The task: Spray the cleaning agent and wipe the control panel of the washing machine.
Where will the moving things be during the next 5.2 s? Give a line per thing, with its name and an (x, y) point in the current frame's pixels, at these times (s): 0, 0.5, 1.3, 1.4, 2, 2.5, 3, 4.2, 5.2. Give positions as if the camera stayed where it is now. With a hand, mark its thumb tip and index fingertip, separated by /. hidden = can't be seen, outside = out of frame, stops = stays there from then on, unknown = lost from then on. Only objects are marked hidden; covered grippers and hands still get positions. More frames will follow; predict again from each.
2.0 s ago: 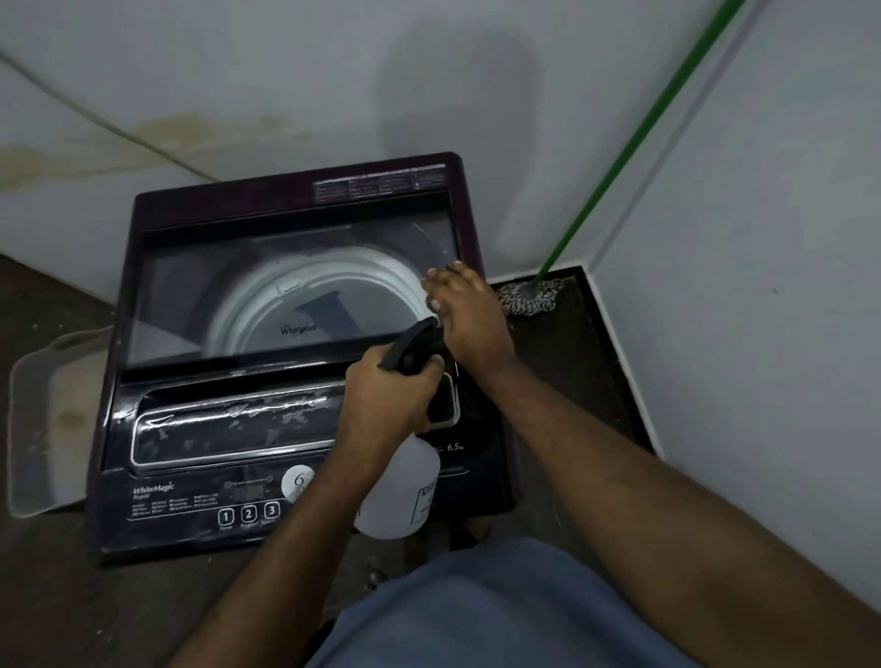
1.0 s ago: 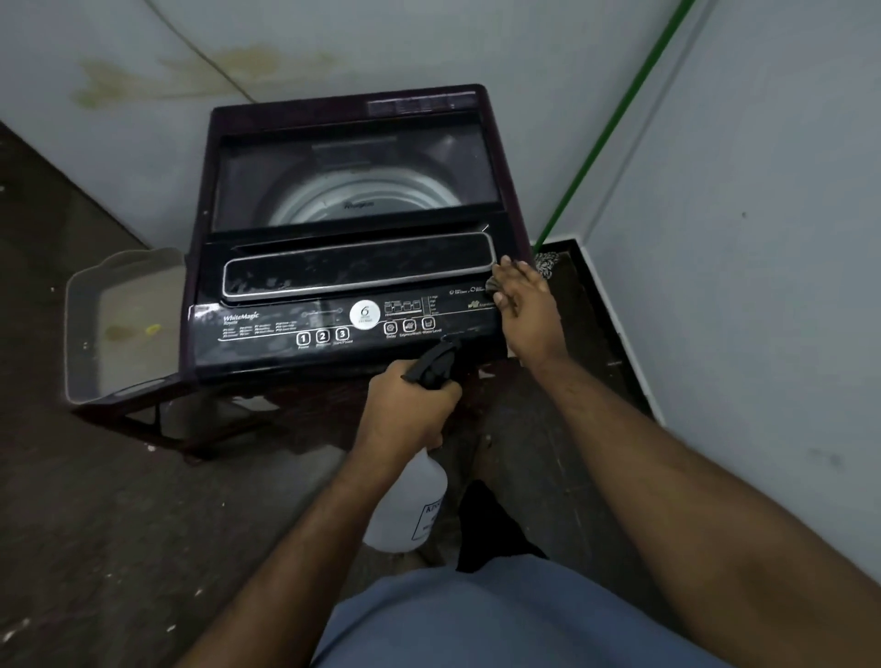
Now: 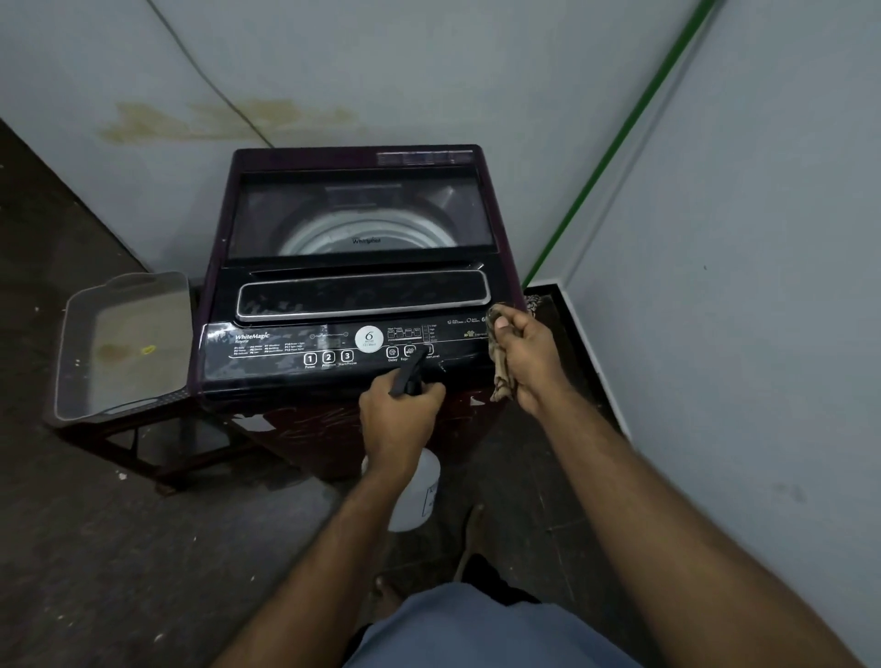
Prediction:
white spray bottle with black trigger: (414, 477) (416, 475) (414, 478) (407, 477) (339, 491) (313, 497) (306, 488) (404, 467) (354, 459)
beige checked cleaning cloth: (498, 355) (491, 348) (491, 341) (487, 341) (401, 353) (361, 351) (354, 340) (455, 324) (405, 346)
left hand: (433, 386)/(429, 404) (435, 398)/(431, 409) (420, 398)/(420, 409) (411, 399)/(412, 409) (333, 401)/(334, 418) (298, 407)/(298, 420) (281, 406)/(283, 418) (410, 378)/(413, 387) (334, 385)/(343, 403)
right hand: (496, 324)/(491, 310) (486, 316)/(481, 301) (487, 308)/(482, 296) (482, 307)/(476, 296) (387, 319)/(379, 309) (342, 316)/(334, 307) (334, 307)/(324, 297) (456, 316)/(447, 299) (351, 336)/(345, 327)

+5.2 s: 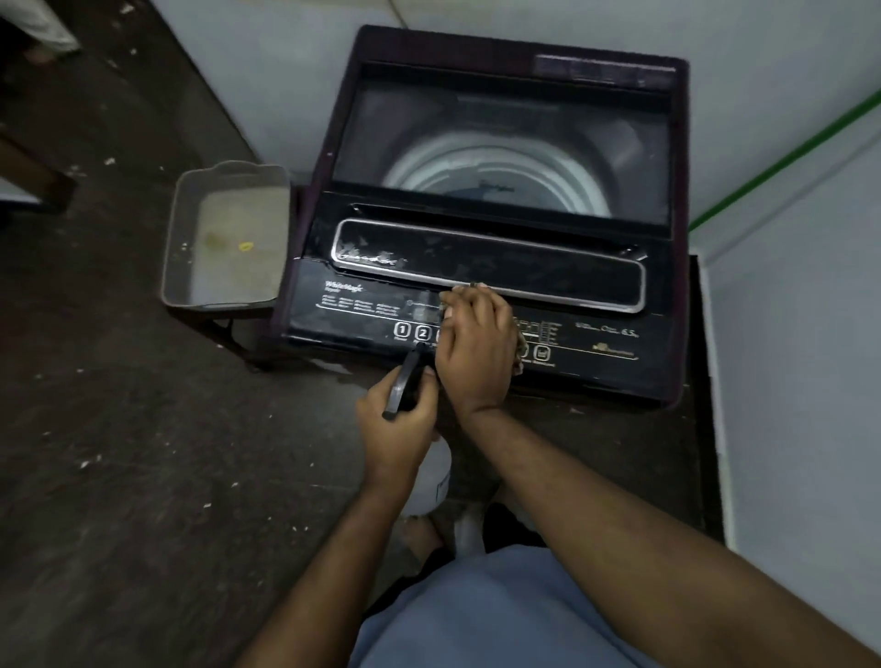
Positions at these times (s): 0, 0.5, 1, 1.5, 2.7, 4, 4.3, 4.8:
white spray bottle with black trigger: (428, 468) (323, 485) (290, 527) (343, 510) (472, 501) (504, 499) (511, 498) (527, 491)
beige checked cleaning cloth: (515, 344) (407, 308) (350, 298) hidden (619, 339) (589, 355) (583, 352) (624, 361)
left hand: (423, 373)/(428, 398) (308, 378)/(316, 409) (269, 416)/(281, 444) (336, 395)/(345, 424) (512, 398)/(504, 426) (552, 399)/(542, 425) (556, 400)/(548, 426) (565, 391)/(563, 411)
right hand: (454, 319)/(449, 301) (346, 305)/(332, 290) (280, 329)/(266, 327) (376, 355)/(358, 356) (622, 343)/(613, 324) (575, 383)/(561, 370) (566, 378)/(554, 366) (614, 381)/(596, 364)

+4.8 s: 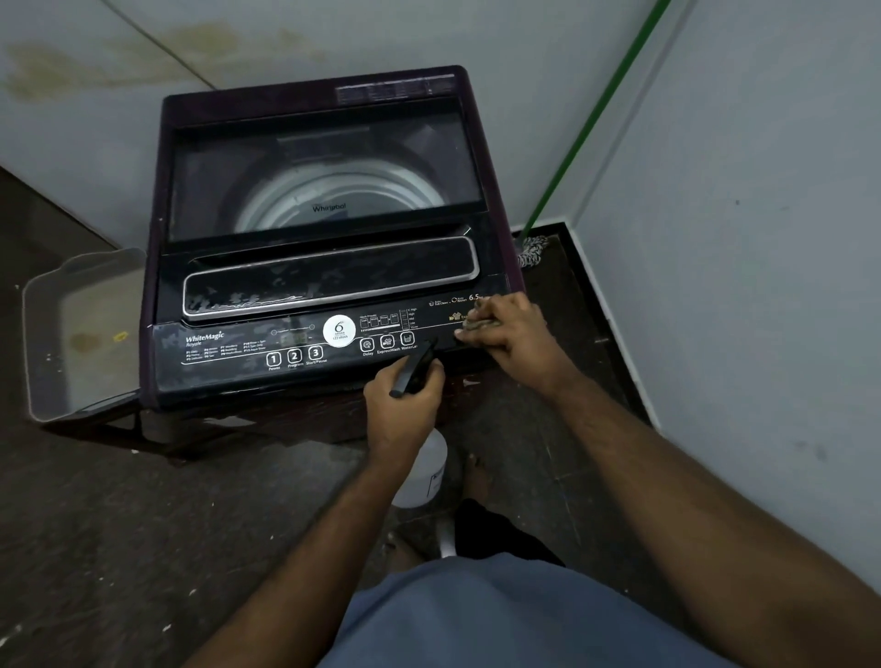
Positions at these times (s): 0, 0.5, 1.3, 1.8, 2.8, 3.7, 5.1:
white spray bottle with black trigger: (424, 461) (389, 437) (283, 493) (212, 523) (285, 458) (467, 399) (263, 588)
beige checked cleaning cloth: (476, 321) (411, 328) hidden hidden hidden (470, 279) (321, 434)
left hand: (431, 362)/(435, 380) (389, 348)/(395, 361) (237, 406)/(251, 430) (174, 437)/(189, 458) (271, 360)/(281, 379) (472, 309)/(473, 330) (276, 466)/(281, 491)
right hand: (474, 341)/(455, 331) (420, 350)/(393, 347) (245, 386)/(223, 375) (143, 390)/(139, 378) (286, 360)/(269, 338) (462, 317)/(458, 295) (303, 395)/(290, 383)

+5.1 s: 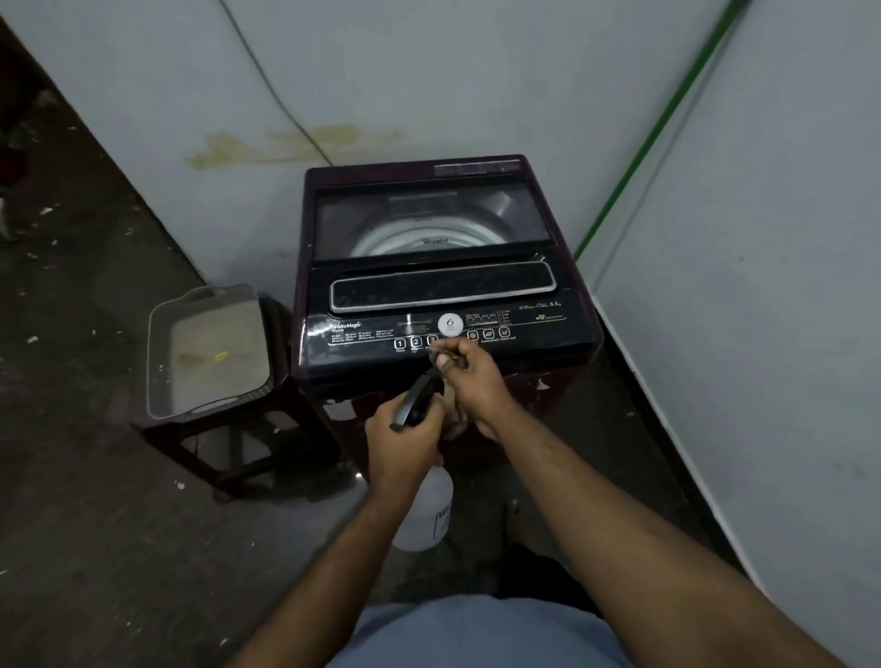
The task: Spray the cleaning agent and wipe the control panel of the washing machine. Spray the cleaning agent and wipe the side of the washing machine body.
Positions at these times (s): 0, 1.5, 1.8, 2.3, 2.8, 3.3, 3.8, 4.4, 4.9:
white spray bottle with black trigger: (425, 496) (500, 515) (479, 489) (444, 477) (433, 480) (472, 474) (490, 472) (478, 467) (479, 460)
beige checked cleaning cloth: (452, 393) (504, 404) (493, 397) (494, 404) (486, 404) (545, 417) (565, 427) (557, 418) (558, 406)
left hand: (435, 399)/(439, 418) (499, 425)/(501, 446) (484, 419)/(483, 438) (458, 426)/(460, 433) (447, 424)/(449, 433) (499, 422)/(498, 432) (510, 420)/(504, 431) (491, 418)/(486, 430) (492, 412)/(489, 422)
right hand: (439, 360)/(431, 349) (513, 376)/(494, 377) (508, 377)/(495, 373) (511, 395)/(512, 391) (496, 390)/(497, 390) (565, 403)/(566, 402) (586, 414)/(585, 414) (576, 405)/(577, 399) (578, 398)/(584, 390)

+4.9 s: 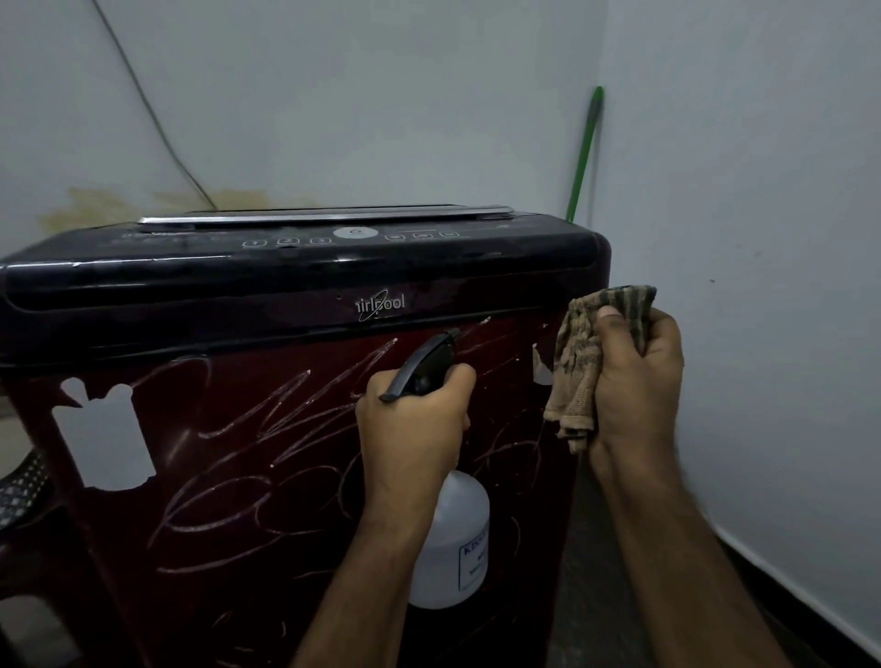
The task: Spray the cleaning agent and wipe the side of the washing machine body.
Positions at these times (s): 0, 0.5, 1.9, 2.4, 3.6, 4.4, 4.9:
white spray bottle with black trigger: (452, 515) (464, 516) (311, 554) (255, 549) (351, 546) (440, 519) (298, 566)
beige checked cleaning cloth: (582, 358) (587, 345) (409, 291) (370, 277) (401, 271) (554, 312) (450, 308)
left hand: (457, 376)/(456, 409) (483, 380)/(490, 404) (342, 383)/(349, 417) (275, 366)/(286, 402) (366, 366)/(379, 399) (434, 385)/(430, 419) (281, 409)/(278, 453)
right hand: (611, 309)/(614, 302) (610, 294)/(620, 288) (399, 268)/(416, 253) (358, 263)/(376, 242) (400, 248)/(387, 195) (555, 262)/(553, 259) (458, 261)/(462, 258)

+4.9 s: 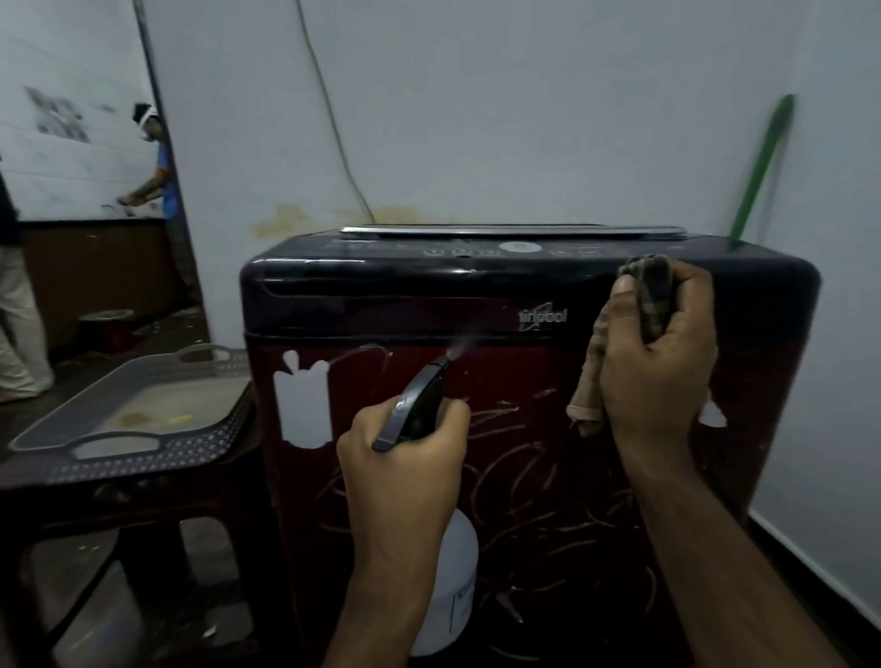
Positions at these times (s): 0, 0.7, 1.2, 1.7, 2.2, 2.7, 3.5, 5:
white spray bottle with black trigger: (449, 554) (345, 558) (328, 543) (370, 549) (345, 558) (311, 577) (291, 585) hidden
beige checked cleaning cloth: (617, 328) (544, 312) (480, 294) (446, 286) (396, 288) (305, 297) (271, 334) hidden
left hand: (444, 404)/(437, 443) (323, 417)/(323, 456) (318, 384)/(319, 433) (367, 388)/(364, 434) (343, 395)/(341, 440) (306, 411)/(303, 457) (278, 406)/(285, 449) unknown
right hand: (633, 280)/(635, 278) (540, 269)/(556, 272) (467, 299)/(473, 272) (432, 296)/(440, 265) (375, 317)/(370, 270) (318, 340)/(277, 303) (298, 389)/(259, 371) unknown

